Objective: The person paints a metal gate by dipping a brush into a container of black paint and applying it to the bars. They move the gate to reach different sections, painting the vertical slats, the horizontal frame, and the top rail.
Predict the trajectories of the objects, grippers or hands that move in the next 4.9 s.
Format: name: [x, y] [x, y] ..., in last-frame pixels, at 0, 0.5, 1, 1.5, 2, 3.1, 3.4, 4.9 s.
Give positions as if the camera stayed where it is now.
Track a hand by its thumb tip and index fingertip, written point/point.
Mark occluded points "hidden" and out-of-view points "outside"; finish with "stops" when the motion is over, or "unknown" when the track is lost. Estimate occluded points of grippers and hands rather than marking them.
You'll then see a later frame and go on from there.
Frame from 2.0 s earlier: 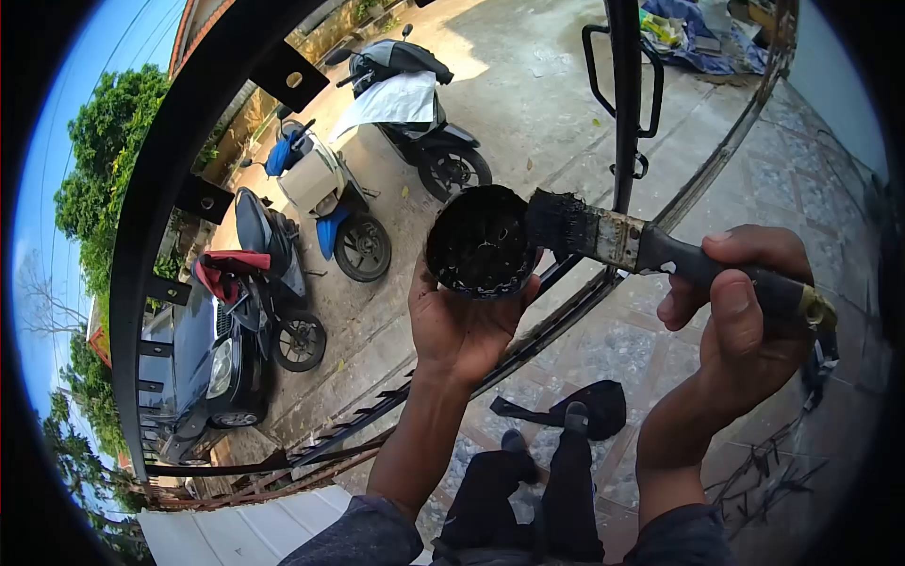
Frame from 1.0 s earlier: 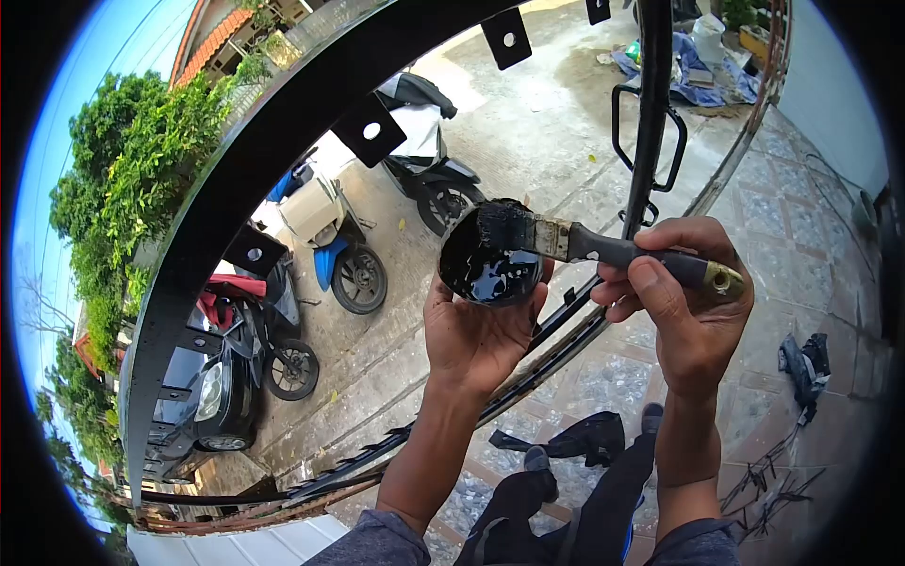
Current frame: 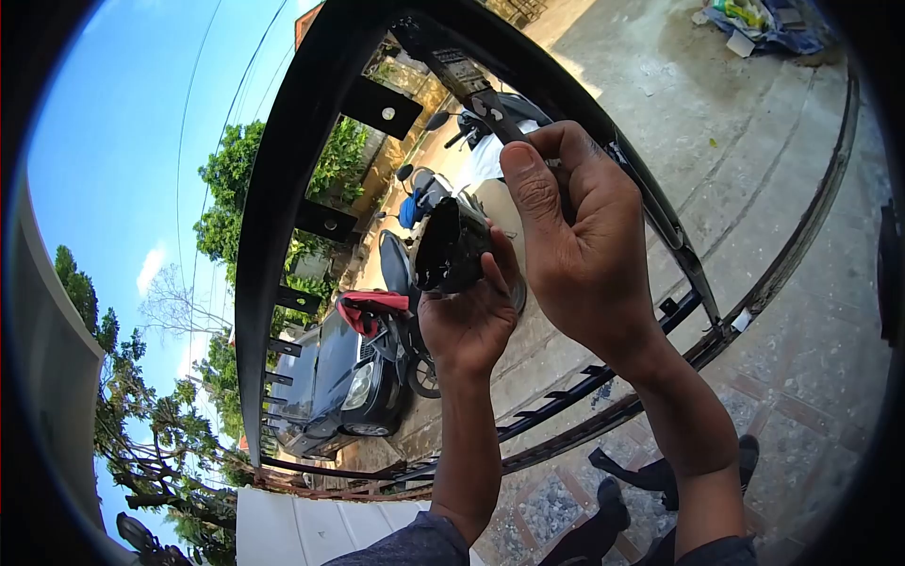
small round container of black paint: [452, 248] [426, 258] [445, 236] hidden hidden hidden hidden [349, 417]
paintbrush with dark handle: [495, 116] [455, 89] [491, 61] [369, 194] [316, 349] [307, 346] [307, 344] [310, 384]
left hand: [436, 258]/[471, 226] [427, 262]/[462, 235] [452, 243]/[483, 218] [424, 294]/[449, 270] [382, 352]/[401, 332] [368, 395]/[385, 377] [371, 397]/[389, 378] [354, 412]/[366, 399]
right hand: [506, 152]/[512, 174] [448, 117]/[465, 125] [486, 107]/[490, 112] [373, 230]/[376, 234] [321, 357]/[336, 373] [323, 373]/[325, 359] [326, 380]/[324, 346] [317, 402]/[316, 391]

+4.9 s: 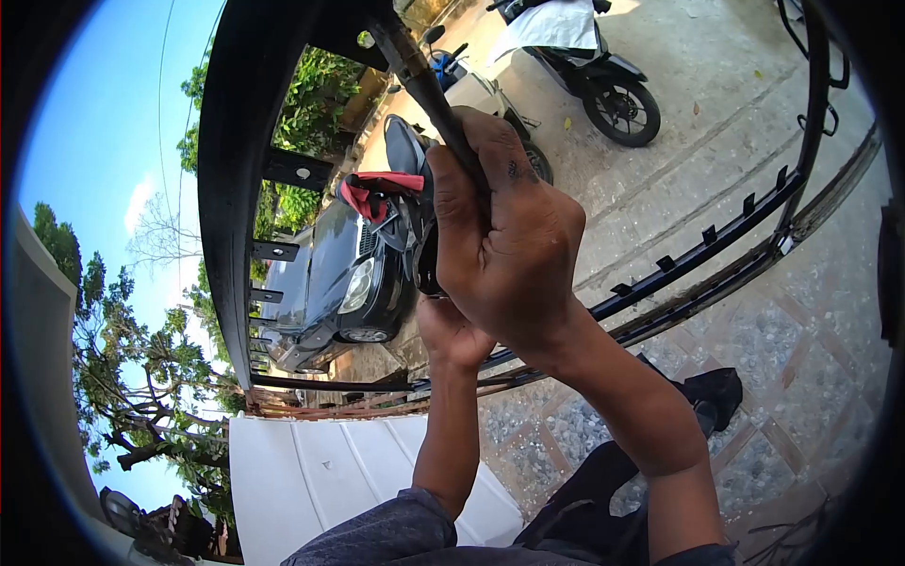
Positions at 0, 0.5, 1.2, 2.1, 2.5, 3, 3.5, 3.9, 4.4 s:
small round container of black paint: [428, 266] [408, 289] [388, 270] [409, 308] [405, 298] [353, 266] [339, 248] [348, 272] [332, 291]
paintbrush with dark handle: [431, 99] [373, 109] [322, 254] [369, 353] [379, 333] [321, 299] [296, 300] [343, 282] [295, 304]
left hand: [436, 257]/[472, 224] [409, 266]/[453, 243] [371, 268]/[405, 246] [387, 303]/[408, 292] [387, 295]/[405, 287] [351, 264]/[363, 255] [336, 268]/[348, 263] [338, 275]/[361, 257] [333, 292]/[348, 278]
right hand: [436, 161]/[442, 125] [372, 152]/[378, 162] [372, 281]/[353, 241] [365, 364]/[375, 345] [377, 346]/[390, 335] [329, 319]/[335, 304] [308, 321]/[309, 308] [345, 287]/[337, 277] [311, 325]/[305, 317]

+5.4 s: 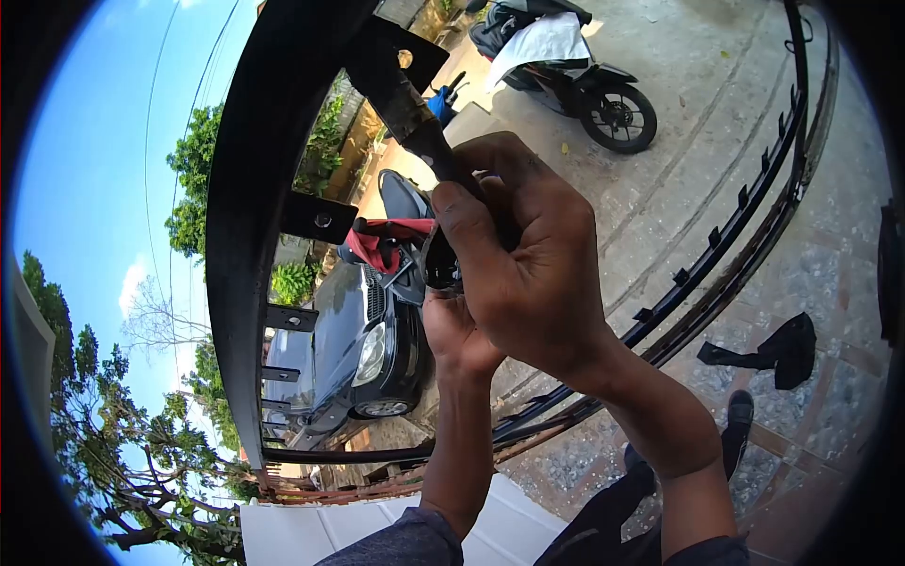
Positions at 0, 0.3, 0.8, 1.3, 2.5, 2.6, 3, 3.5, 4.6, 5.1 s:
small round container of black paint: [441, 258] [465, 228] [481, 124] [476, 142] [528, 43] [543, 22] [535, 13] [565, 11] [531, 237] [429, 342]
paintbrush with dark handle: [431, 146] [579, 34] [528, 6] [509, 63] outside outside outside outside [660, 210] [308, 387]
left hand: [439, 252]/[467, 219] [441, 230]/[485, 202] [458, 135]/[489, 92] [465, 143]/[517, 108] [509, 51]/[545, 28] [522, 32]/[563, 3] [516, 27]/[562, 4] [536, 25]/outside [509, 235]/[545, 207] [363, 377]/[389, 357]
right hand: [449, 193]/[447, 184] [613, 38]/[568, 65] outside/[578, 48] [536, 106]/[526, 115] outside/[621, 1] outside/[647, 2] outside outside [692, 234]/[658, 228] [332, 411]/[336, 406]

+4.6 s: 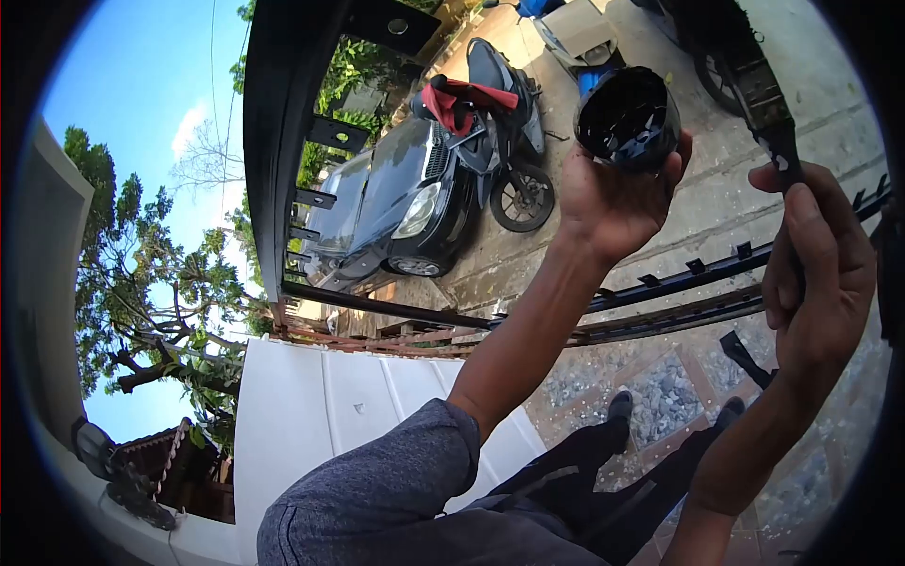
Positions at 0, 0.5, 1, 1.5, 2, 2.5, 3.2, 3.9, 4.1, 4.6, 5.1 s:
small round container of black paint: [628, 120] [485, 196] [397, 249] [368, 262] [376, 226] [387, 207] [353, 247] [352, 260] [345, 266] [339, 277] [356, 309]
paintbrush with dark handle: [781, 146] [337, 207] [371, 230] [345, 243] [387, 250] [385, 236] [351, 273] [334, 292] [330, 284] [323, 300] [299, 304]
left hand: [604, 110]/[652, 96] [403, 218]/[436, 202] [384, 244]/[409, 228] [359, 262]/[373, 247] [367, 224]/[379, 212] [376, 204]/[401, 187] [347, 245]/[354, 237] [351, 254]/[356, 247] [343, 263]/[352, 254] [336, 282]/[341, 274] [341, 312]/[360, 299]
right hand: [806, 189]/[771, 164] [357, 239]/[363, 235] [376, 255]/[379, 241] [347, 263]/[351, 256] [386, 265]/[391, 250] [396, 254]/[388, 233] [350, 284]/[355, 278] [336, 304]/[340, 300] [332, 296]/[337, 291] [325, 308]/[331, 305] [300, 310]/[307, 315]

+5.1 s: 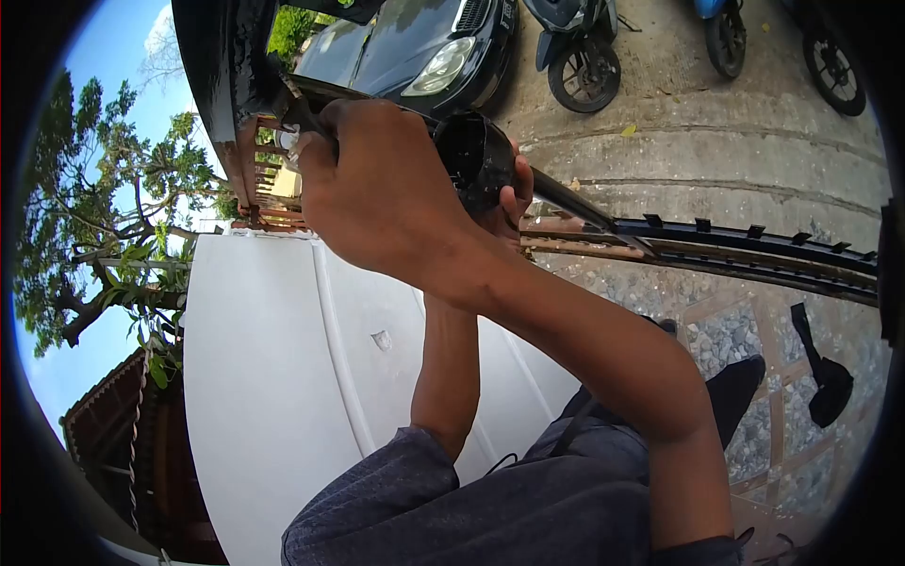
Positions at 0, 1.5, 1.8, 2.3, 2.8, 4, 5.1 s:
small round container of black paint: [475, 161] hidden [438, 244] [442, 227] hidden [479, 200] [399, 278]
paintbrush with dark handle: [311, 123] [318, 95] [368, 95] [478, 40] [396, 38] [345, 61] [336, 132]
left hand: [429, 164]/[490, 137] [415, 216]/[450, 185] [428, 218]/[459, 202] [440, 215]/[473, 197] [425, 221]/[461, 198] [465, 201]/[493, 167] [384, 272]/[407, 250]
right hand: [316, 144]/[336, 164] [342, 159]/[371, 138] [399, 125]/[410, 100] [479, 93]/[488, 78] [397, 93]/[412, 82] [359, 120]/[374, 109] [337, 167]/[351, 178]

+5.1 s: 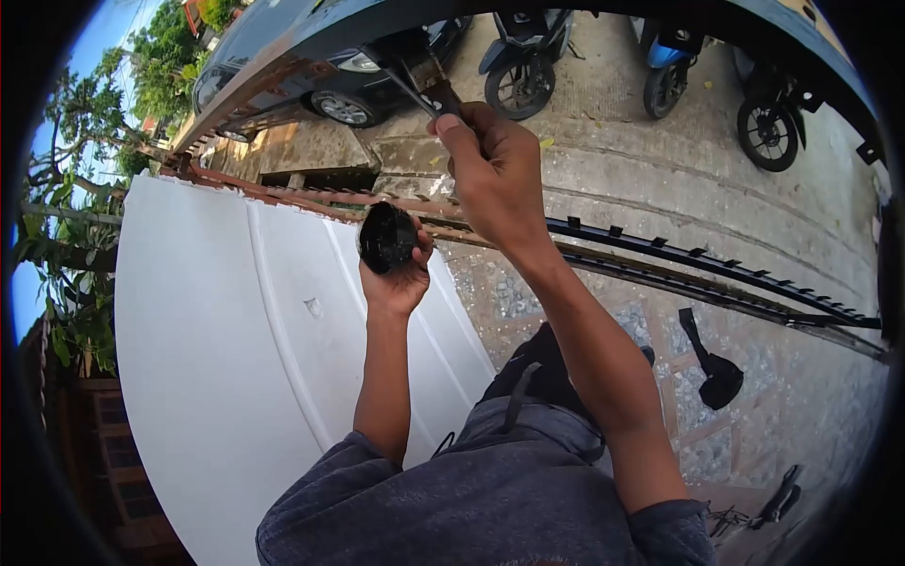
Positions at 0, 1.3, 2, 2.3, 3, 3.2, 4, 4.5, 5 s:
small round container of black paint: [387, 238] [414, 244] [490, 257] [505, 252] [352, 187] [346, 196] [272, 141] [298, 141] [306, 146]
paintbrush with dark handle: [445, 99] [547, 234] hidden hidden outside [228, 122] [222, 22] [234, 3] outside
left hand: [372, 230]/[400, 212] [386, 235]/[418, 221] [474, 229]/[520, 229] [487, 221]/[538, 224] [306, 186]/[358, 152] [295, 194]/[341, 159] [235, 162]/[272, 114] [259, 152]/[300, 117] [265, 154]/[314, 121]
right hand: [444, 127]/[435, 138] [562, 259]/[558, 229] unknown

